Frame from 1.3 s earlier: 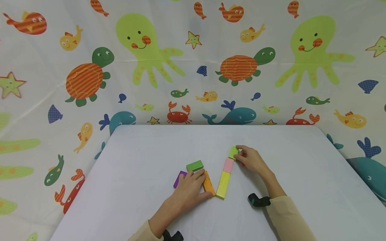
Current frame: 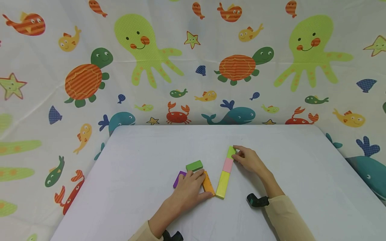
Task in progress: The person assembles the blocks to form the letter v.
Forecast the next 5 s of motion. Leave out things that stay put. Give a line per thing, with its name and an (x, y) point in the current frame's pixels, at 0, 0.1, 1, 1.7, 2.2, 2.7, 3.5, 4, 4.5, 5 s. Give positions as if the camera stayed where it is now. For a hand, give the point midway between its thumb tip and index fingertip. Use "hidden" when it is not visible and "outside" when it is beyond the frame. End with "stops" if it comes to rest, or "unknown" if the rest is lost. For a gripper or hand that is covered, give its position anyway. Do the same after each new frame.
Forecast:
left hand: (207, 186) (207, 186) (207, 186) (206, 186) (206, 186) (206, 186) (198, 176) (192, 171) (189, 172) (187, 173)
right hand: (230, 152) (230, 152) (229, 152) (229, 152) (227, 154) (225, 159) (224, 165) stops

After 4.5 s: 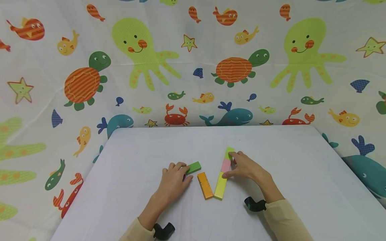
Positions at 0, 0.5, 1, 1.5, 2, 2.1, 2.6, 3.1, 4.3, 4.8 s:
left hand: (188, 173) (185, 174) (184, 175) (185, 172) (187, 171) (186, 170) (186, 168) (187, 167) stops

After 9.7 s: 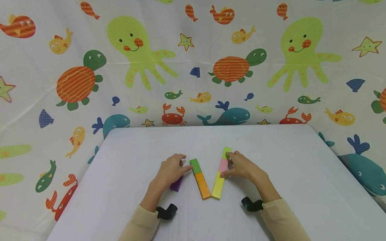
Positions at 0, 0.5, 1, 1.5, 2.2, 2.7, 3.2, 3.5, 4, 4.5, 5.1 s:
purple block: (177, 184) (177, 184) (177, 184) (177, 181) (177, 181) (177, 180) (176, 178) (175, 176) (175, 173) (175, 169) (176, 165)
left hand: (185, 164) (180, 169) (177, 176) (176, 182) (175, 182) (176, 181) (175, 178) (174, 177) (174, 173) (173, 169) (173, 165)

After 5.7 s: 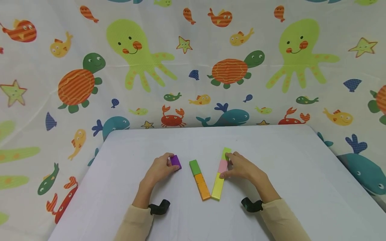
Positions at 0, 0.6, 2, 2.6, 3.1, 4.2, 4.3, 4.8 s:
purple block: (176, 162) (179, 158) (183, 156) (186, 155) (188, 154) stops
left hand: (172, 162) (175, 158) (180, 155) (182, 154) (183, 153) stops

